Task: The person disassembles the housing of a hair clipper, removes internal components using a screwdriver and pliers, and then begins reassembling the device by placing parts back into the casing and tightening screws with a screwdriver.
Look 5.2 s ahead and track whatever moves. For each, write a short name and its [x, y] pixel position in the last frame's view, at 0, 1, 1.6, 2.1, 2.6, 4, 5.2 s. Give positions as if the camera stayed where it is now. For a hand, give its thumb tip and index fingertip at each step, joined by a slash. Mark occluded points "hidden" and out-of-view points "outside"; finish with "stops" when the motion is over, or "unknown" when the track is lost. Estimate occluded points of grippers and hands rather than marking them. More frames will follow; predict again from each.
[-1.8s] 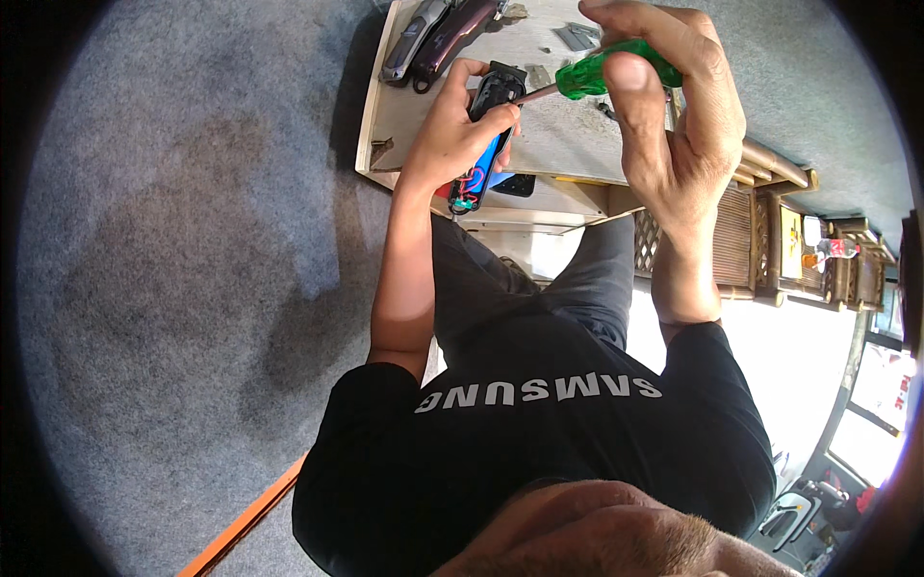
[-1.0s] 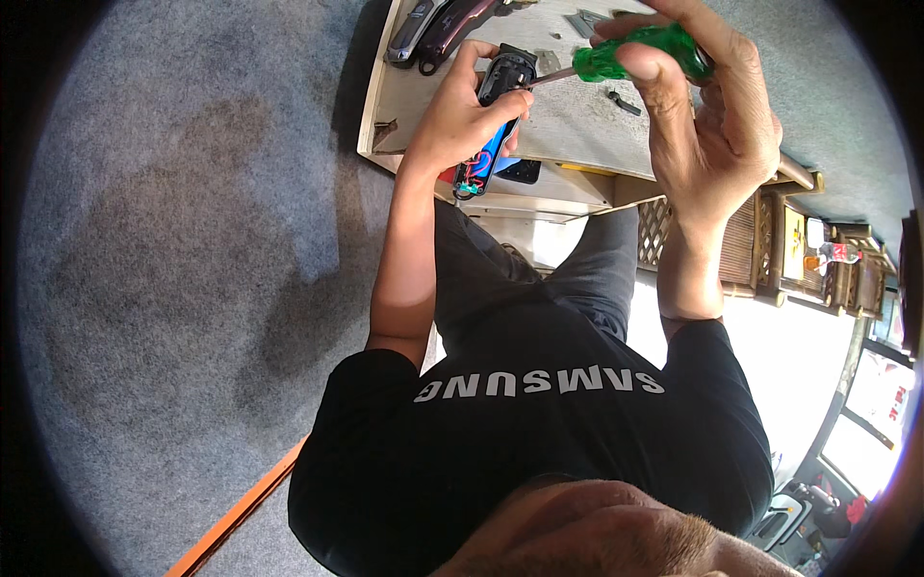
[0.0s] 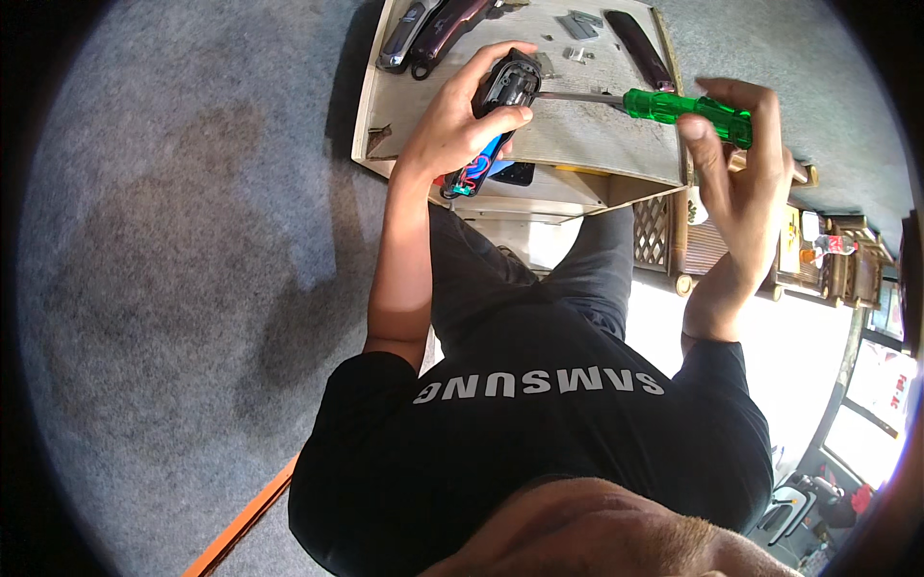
green-handled screwdriver: [640, 104] [635, 135] [625, 147] [625, 153] [630, 155] stops
left hand: [527, 117]/[536, 58] [515, 127]/[530, 55] [518, 127]/[532, 48] [519, 128]/[533, 48] [516, 132]/[533, 58] stops
right hand: [668, 117]/[708, 94] [666, 165]/[693, 150] [649, 186]/[670, 173] [654, 193]/[671, 184] [656, 190]/[681, 177] [651, 193]/[676, 184] [642, 190]/[671, 179]

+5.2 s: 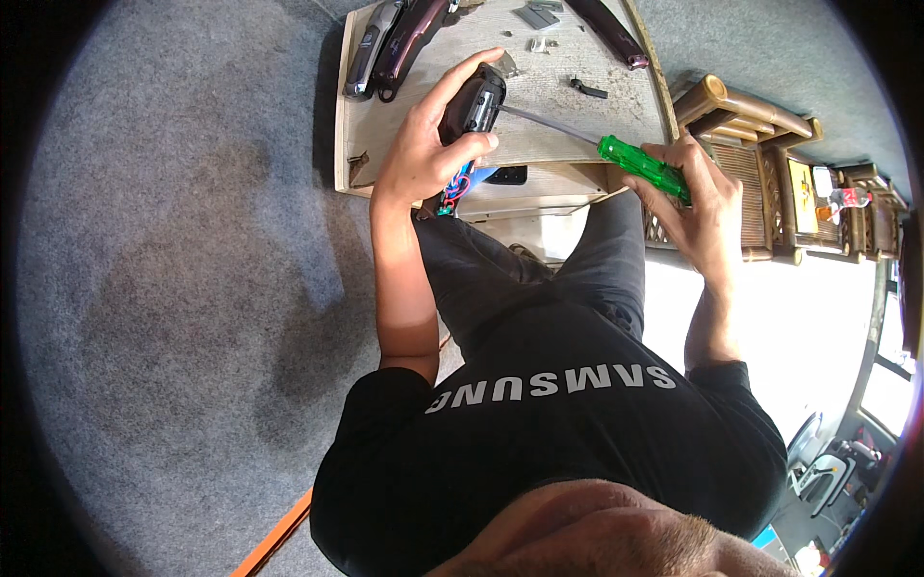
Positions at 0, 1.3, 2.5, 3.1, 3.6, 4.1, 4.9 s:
green-handled screwdriver: [611, 147] [607, 150] [635, 33] [592, 19] [592, 20] [581, 22] [519, 88]
left hand: [491, 140]/[498, 56] [486, 144]/[500, 64] [477, 124]/[473, 43] [477, 122]/[474, 44] [477, 125]/[476, 44] [480, 124]/[480, 50] [476, 117]/[484, 67]
right hand: [625, 176]/[655, 158] [602, 166]/[631, 160] [608, 34]/[633, 37] [587, 29]/[584, 12] [595, 31]/[601, 22] [585, 33]/[593, 23] [470, 88]/[471, 79]

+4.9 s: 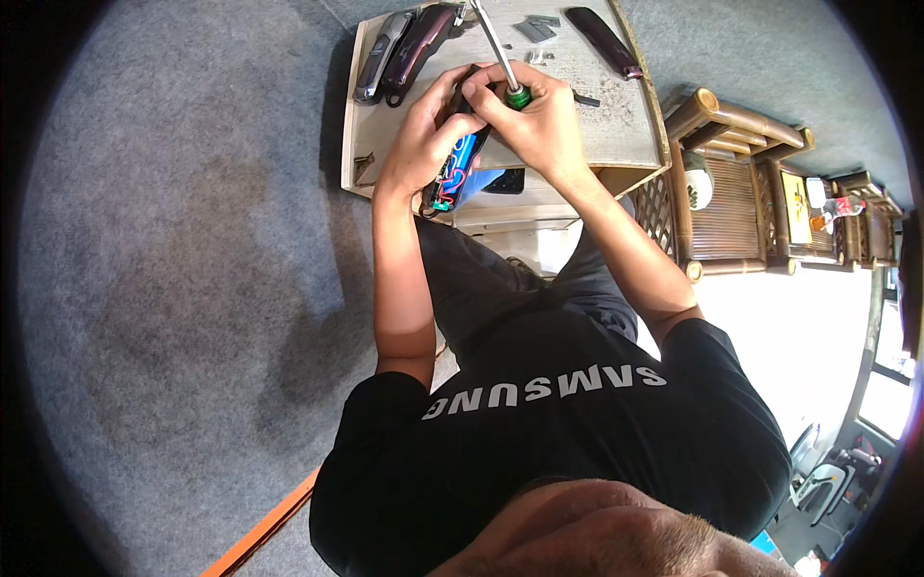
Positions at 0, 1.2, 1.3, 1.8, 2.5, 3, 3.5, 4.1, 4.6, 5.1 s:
right hand: [472, 94]/[472, 87] [472, 99]/[482, 93] [475, 98]/[482, 91] [484, 99]/[478, 95] [481, 99]/[479, 91] [481, 106]/[482, 91] [479, 107]/[481, 98] [483, 104]/[490, 105] stops

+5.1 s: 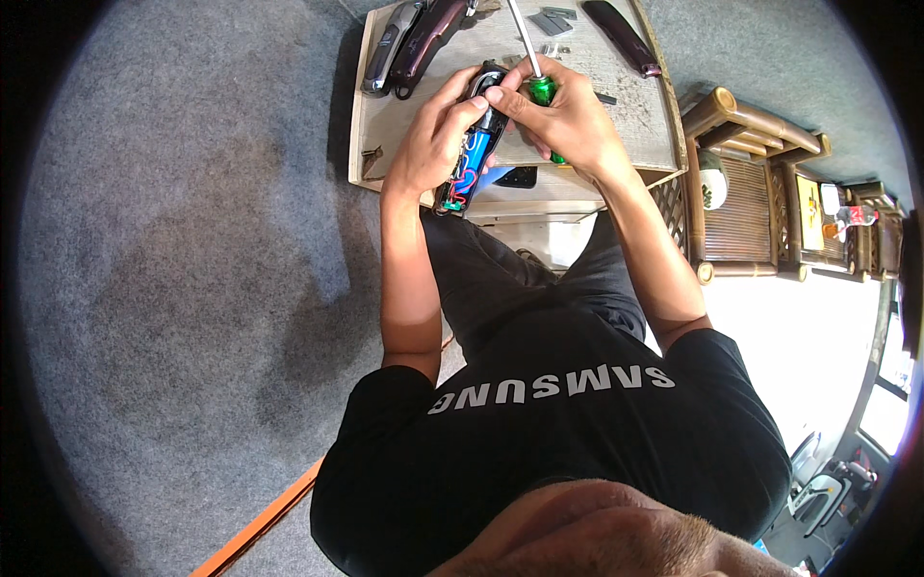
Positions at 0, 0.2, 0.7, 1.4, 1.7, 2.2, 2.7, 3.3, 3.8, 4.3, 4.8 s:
green-handled screwdriver: [540, 87] [546, 87] [625, 143] [611, 144] [609, 146] [618, 131] [607, 97] [593, 101] [581, 114] [570, 123] [571, 117]
left hand: [481, 103]/[496, 81] [480, 99]/[497, 80] [492, 106]/[499, 79] [497, 110]/[503, 81] [497, 109]/[501, 79] [500, 107]/[506, 81] [498, 107]/[503, 81] [504, 113]/[508, 78] stops
right hand: [491, 98]/[508, 100] [528, 88]/[526, 79] [622, 160]/[609, 126] [609, 165]/[595, 131] [609, 165]/[593, 135] [656, 157]/[644, 118] [652, 114]/[667, 78] [628, 122]/[652, 76] [599, 164]/[618, 113] [587, 185]/[623, 129] [596, 159]/[619, 117]

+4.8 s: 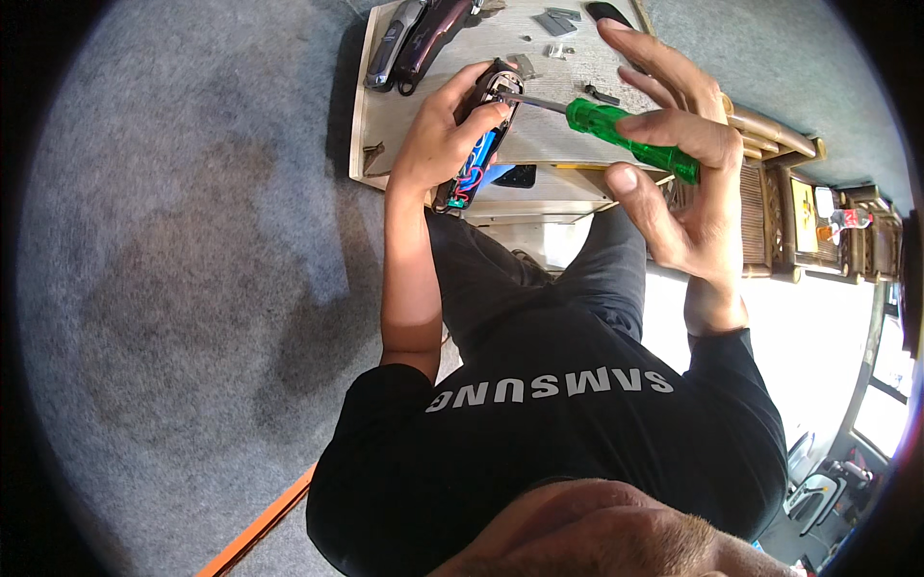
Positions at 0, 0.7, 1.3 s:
right hand: [607, 157]/[631, 117] [594, 146]/[612, 108] [610, 140]/[628, 102]

